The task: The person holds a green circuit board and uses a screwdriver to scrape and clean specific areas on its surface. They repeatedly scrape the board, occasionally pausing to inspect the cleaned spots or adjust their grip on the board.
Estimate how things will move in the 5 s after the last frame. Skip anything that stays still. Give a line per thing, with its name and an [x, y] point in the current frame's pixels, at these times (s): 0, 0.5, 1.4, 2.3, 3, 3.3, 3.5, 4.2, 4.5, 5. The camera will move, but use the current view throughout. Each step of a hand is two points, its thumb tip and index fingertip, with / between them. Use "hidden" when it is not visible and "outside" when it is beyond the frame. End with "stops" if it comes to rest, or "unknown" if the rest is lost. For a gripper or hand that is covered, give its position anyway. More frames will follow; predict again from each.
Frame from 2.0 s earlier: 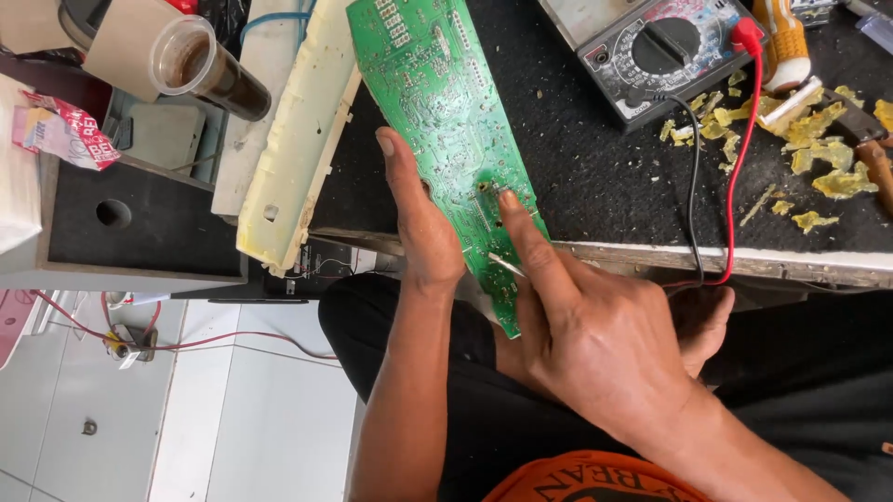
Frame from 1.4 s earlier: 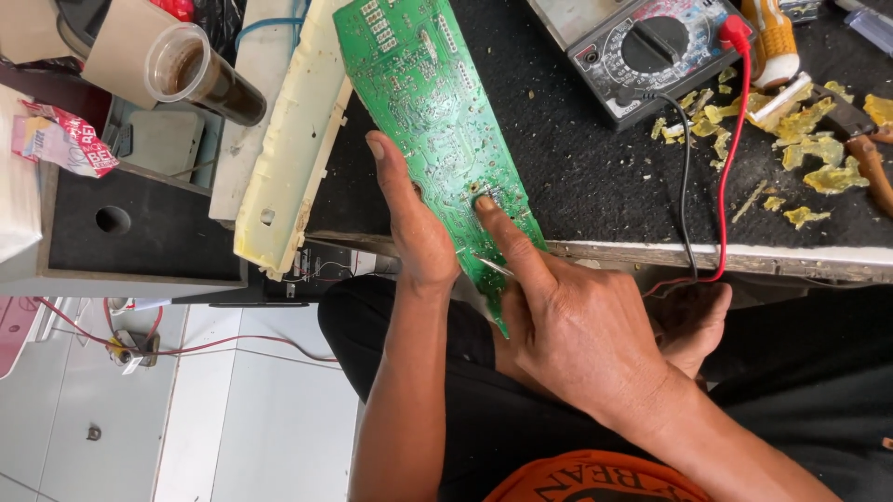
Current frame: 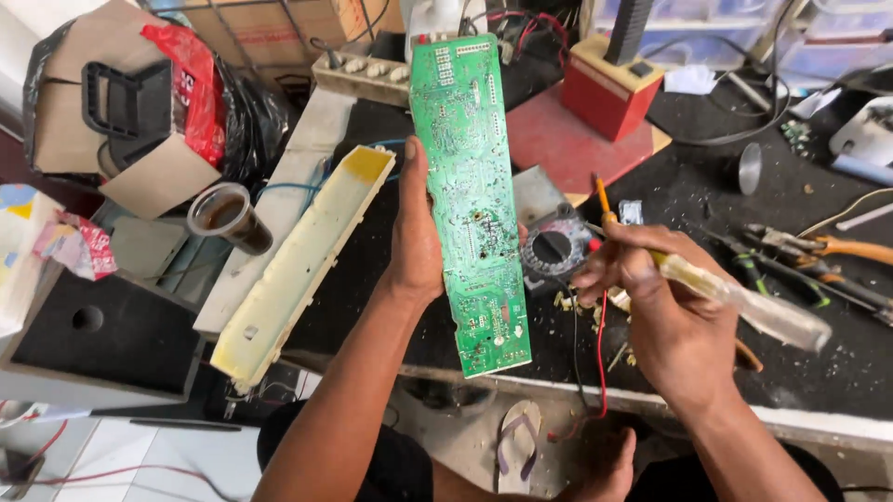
green circuit board: [469, 202] [485, 163] [491, 144] [491, 140] [494, 140] [493, 136] [494, 135] [484, 125] stops
screwdriver with clear and yellow handle: [719, 290] [638, 143] [622, 214] [619, 212] [614, 210] [611, 211] [612, 204] [655, 197] [661, 198] [662, 193]
left hand: [409, 143]/[496, 144] [421, 83]/[512, 74] [427, 85]/[536, 88] [432, 89]/[529, 108] [433, 92]/[529, 109] [432, 91]/[530, 115] [433, 87]/[534, 118] [418, 87]/[526, 89] [416, 86]/[528, 90] [421, 87]/[526, 102]
right hand: [632, 264]/[612, 235] [561, 154]/[545, 142] [543, 202]/[543, 195] [543, 197]/[544, 192] [539, 201]/[537, 194] [540, 207]/[534, 197] [539, 216]/[540, 192] [586, 184]/[583, 175] [591, 180]/[580, 163] [587, 181]/[571, 186]

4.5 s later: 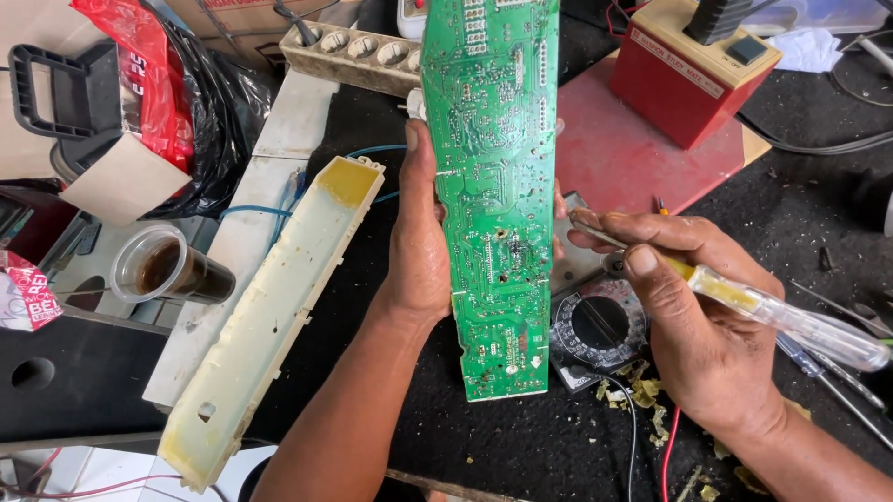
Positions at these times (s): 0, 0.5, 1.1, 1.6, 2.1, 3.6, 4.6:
screwdriver with clear and yellow handle: [728, 293] [732, 288] [691, 312] [664, 310] [662, 319] [604, 366] [600, 363]
left hand: [411, 127]/[557, 130] [418, 128]/[553, 145] [425, 127]/[547, 162] [422, 126]/[547, 166] [422, 127]/[547, 170] [423, 131]/[547, 166] [419, 136]/[549, 158]
right hand: [633, 257]/[618, 227] [628, 259]/[605, 258] [589, 280]/[584, 262] [567, 288]/[560, 274] [569, 300]/[575, 281] [537, 313]/[553, 320] [536, 311]/[543, 306]

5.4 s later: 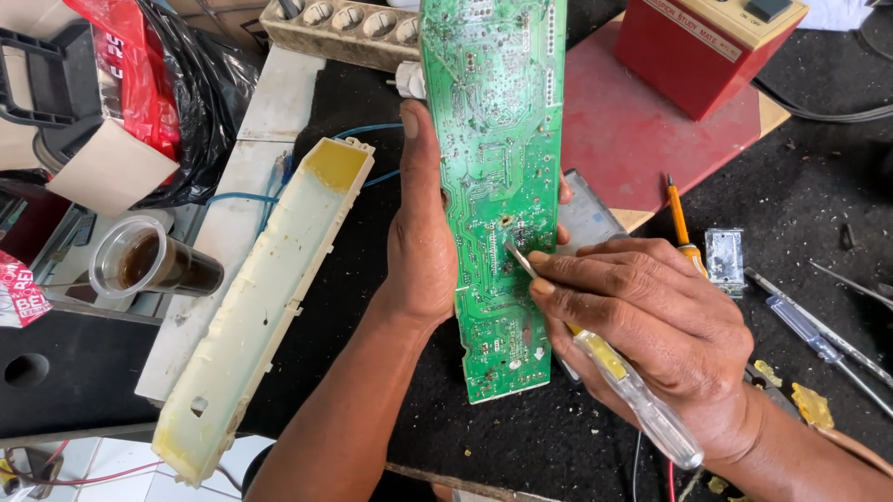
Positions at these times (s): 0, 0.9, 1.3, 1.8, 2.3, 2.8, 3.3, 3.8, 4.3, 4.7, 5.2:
screwdriver with clear and yellow handle: [608, 360] [610, 361] [607, 363] [633, 371] [646, 368] [667, 363] [734, 359] [781, 312] [728, 291] [720, 277] [703, 270]
left hand: [402, 113]/[551, 136] [403, 111]/[555, 138] [404, 114]/[558, 150] [404, 114]/[559, 158] [399, 113]/[559, 142] [408, 112]/[558, 148] [400, 107]/[546, 149] [409, 109]/[554, 139] [412, 108]/[559, 158] stops
right hand: [536, 310]/[538, 299] [537, 305]/[545, 304] [539, 314]/[540, 303] [554, 311]/[556, 303] [570, 308]/[575, 295] [597, 286]/[600, 281] [655, 280]/[602, 220] [712, 233]/[639, 211] [629, 253]/[644, 263] [624, 256]/[623, 226] [609, 262]/[610, 238]

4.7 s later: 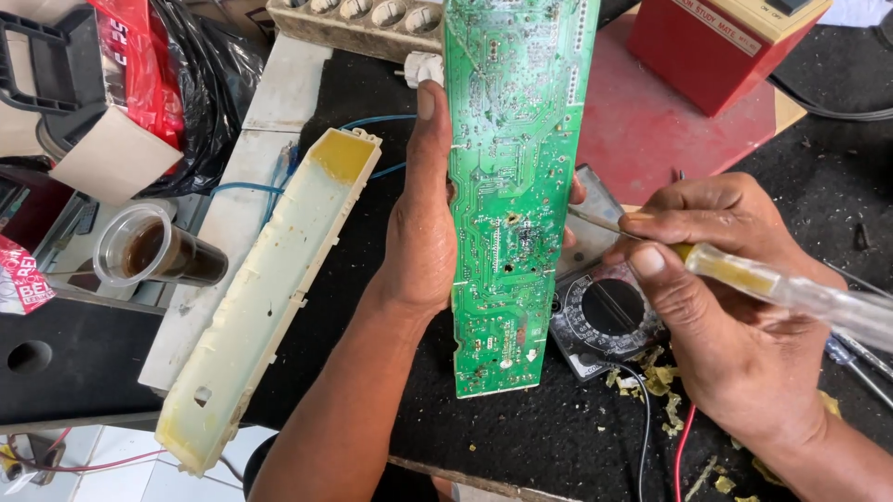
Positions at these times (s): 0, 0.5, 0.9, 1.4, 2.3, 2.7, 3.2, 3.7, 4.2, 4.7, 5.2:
green circuit board: [512, 170] [516, 173] [521, 173] [522, 173] stops
screwdriver with clear and yellow handle: [737, 273] [719, 266] [714, 272] [715, 273] [706, 282] [723, 275] [718, 281] [710, 288] [710, 265] [736, 262] [725, 274]
left hand: [423, 92]/[572, 142] [433, 94]/[574, 145] [435, 97]/[579, 161] [435, 101]/[577, 144] [440, 107]/[590, 166] [434, 105]/[590, 174] [438, 106]/[591, 173] [434, 109]/[587, 165] [442, 109]/[597, 183] [434, 105]/[593, 182] [435, 105]/[584, 176]
right hand: [638, 251]/[637, 220] [621, 257]/[623, 232] [608, 262]/[607, 240] [603, 258]/[602, 245] [592, 284]/[592, 259] [611, 270]/[617, 253] [605, 276]/[607, 259] [594, 289]/[594, 269] [593, 281]/[599, 254] [614, 270]/[620, 253] [604, 271]/[603, 257]

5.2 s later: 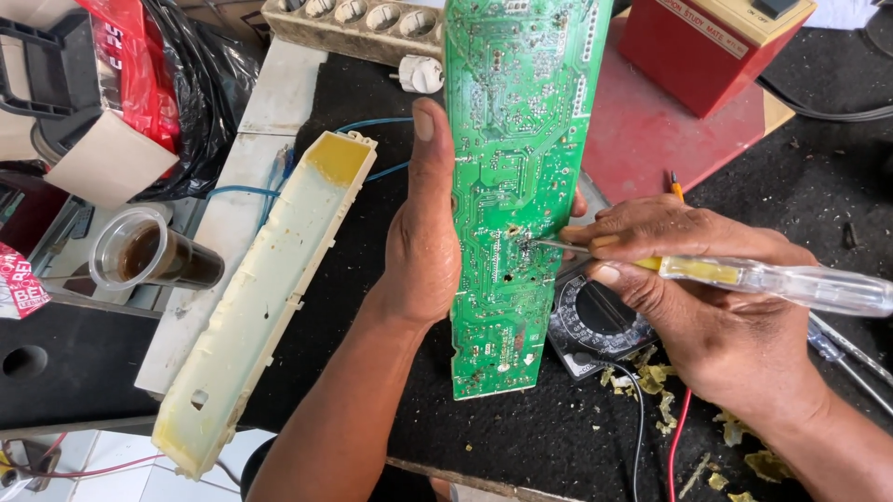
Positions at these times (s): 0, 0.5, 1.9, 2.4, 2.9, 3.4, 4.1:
green circuit board: [516, 179] [516, 182] [529, 185] [529, 185] [529, 186] [526, 184] [538, 186]
screwdriver with clear and yellow handle: [712, 272] [699, 283] [697, 313] [691, 319] [697, 313] [697, 311] [668, 322]
left hand: [424, 107]/[572, 176] [423, 111]/[574, 184] [448, 122]/[588, 167] [448, 126]/[577, 140] [450, 125]/[575, 143] [440, 122]/[578, 145] [464, 169]/[459, 118]
right hand: [594, 270]/[593, 256] [582, 281]/[587, 265] [578, 287]/[588, 272] [572, 284]/[575, 280] [567, 282]/[590, 282] [570, 283]/[587, 278] [557, 319]/[553, 296]

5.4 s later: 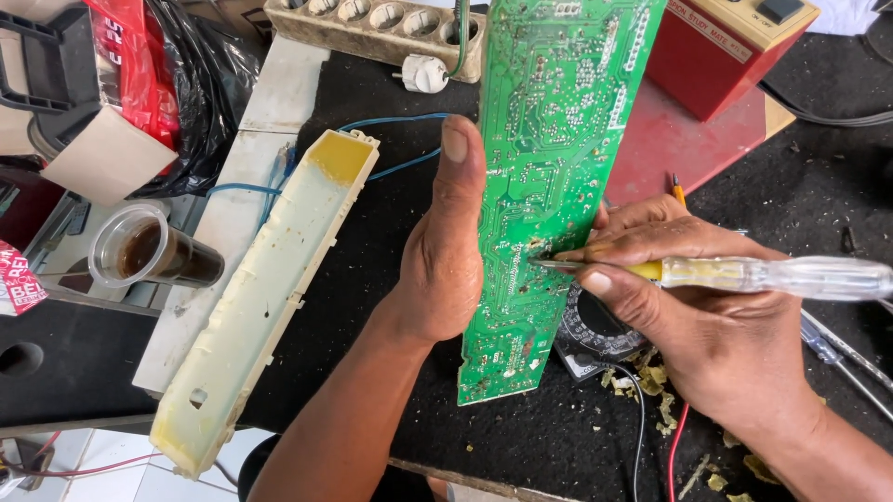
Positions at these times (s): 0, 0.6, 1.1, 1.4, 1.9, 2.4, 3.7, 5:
green circuit board: [544, 191] [534, 187] stops
screwdriver with clear and yellow handle: [712, 273] [737, 278] [733, 283] [729, 284] [720, 295] [728, 279] [701, 286] [703, 281]
left hand: [470, 186]/[462, 129] [444, 117]/[600, 199] [435, 118]/[592, 191] [436, 116]/[589, 184] [435, 116]/[583, 169] [436, 112]/[589, 184] [439, 108]/[583, 174] [445, 116]/[593, 187]
right hand: [590, 283]/[599, 261] [605, 279]/[620, 259] [603, 276]/[624, 261] [602, 275]/[619, 270] [587, 278]/[599, 271] [596, 273]/[612, 261] [574, 271]/[593, 263] [577, 276]/[590, 257]

